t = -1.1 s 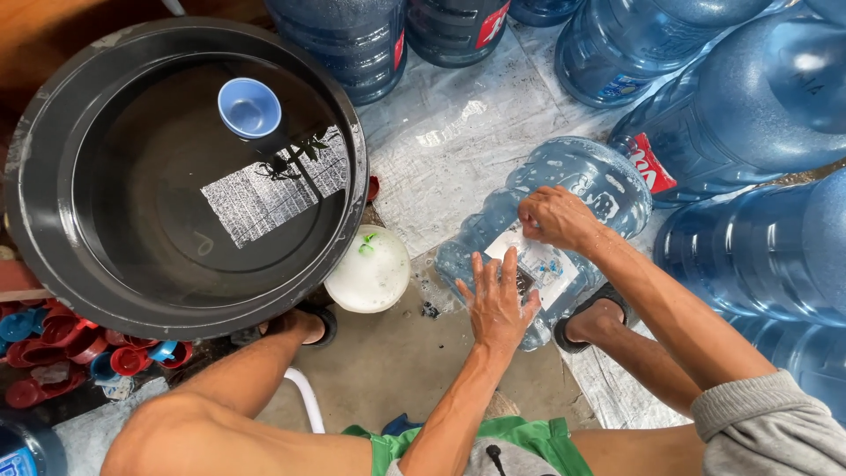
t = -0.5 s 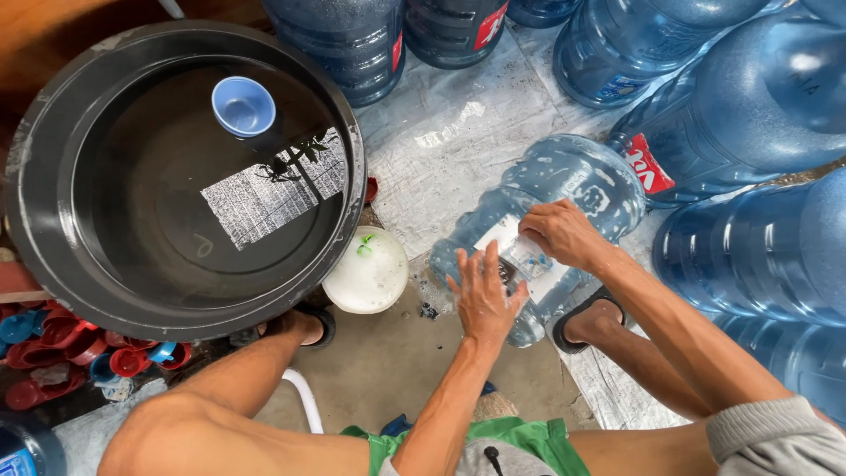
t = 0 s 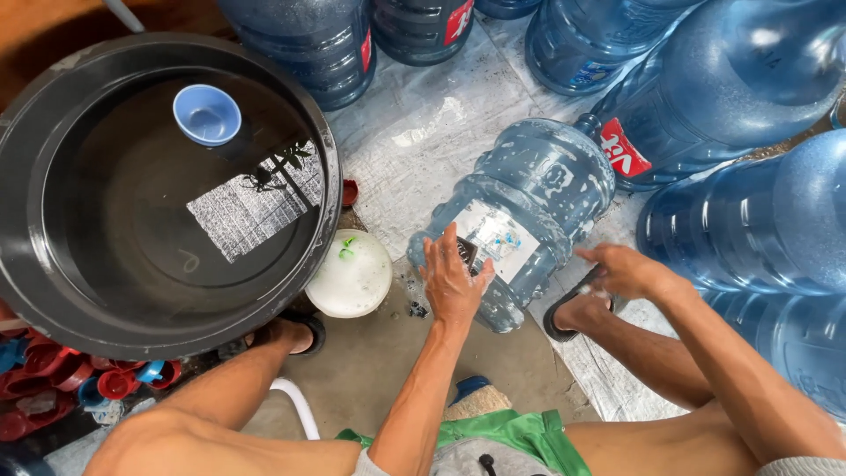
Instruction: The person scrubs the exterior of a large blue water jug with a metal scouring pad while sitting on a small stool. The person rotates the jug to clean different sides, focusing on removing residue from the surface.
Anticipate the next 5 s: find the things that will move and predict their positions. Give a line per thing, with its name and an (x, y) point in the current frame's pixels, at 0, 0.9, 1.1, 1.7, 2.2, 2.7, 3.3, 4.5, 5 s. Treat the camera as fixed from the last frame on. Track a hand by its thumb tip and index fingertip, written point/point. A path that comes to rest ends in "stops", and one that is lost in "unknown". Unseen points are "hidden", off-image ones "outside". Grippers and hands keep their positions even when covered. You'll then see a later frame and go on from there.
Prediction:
left hand: (487, 263)/(452, 223) (484, 256)/(445, 219) (484, 254)/(446, 218) (483, 254)/(446, 218) (480, 252)/(441, 215) (482, 252)/(445, 216) (477, 249)/(438, 212) stops
right hand: (595, 289)/(578, 259) (543, 281)/(559, 273) (516, 273)/(521, 264) (503, 275)/(508, 268) (505, 274)/(507, 266) (506, 274)/(508, 264) (499, 274)/(500, 265) (503, 269)/(511, 272) (503, 275)/(498, 268)

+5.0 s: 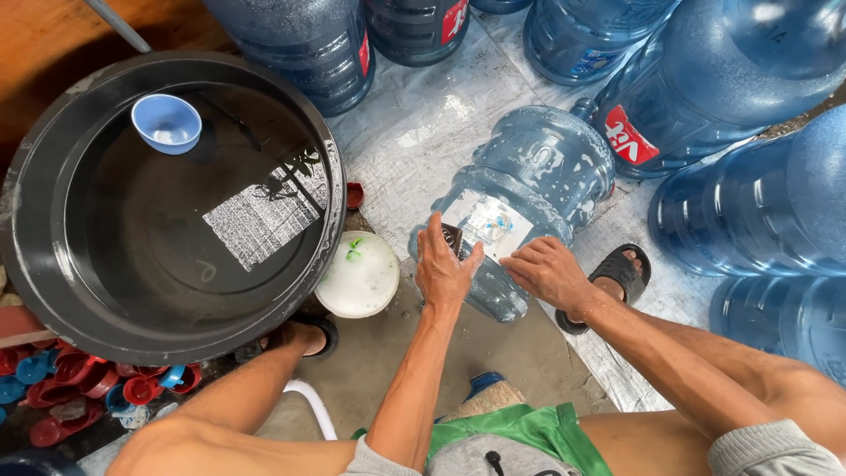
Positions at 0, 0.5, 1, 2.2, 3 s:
left hand: (481, 245)/(437, 212) (479, 246)/(438, 212) (483, 248)/(442, 215) (510, 273)/(453, 223) (507, 273)/(449, 225)
right hand: (508, 270)/(502, 263) (505, 264)/(514, 265) (513, 259)/(511, 244) (538, 194)/(538, 191) (530, 241)/(531, 238)

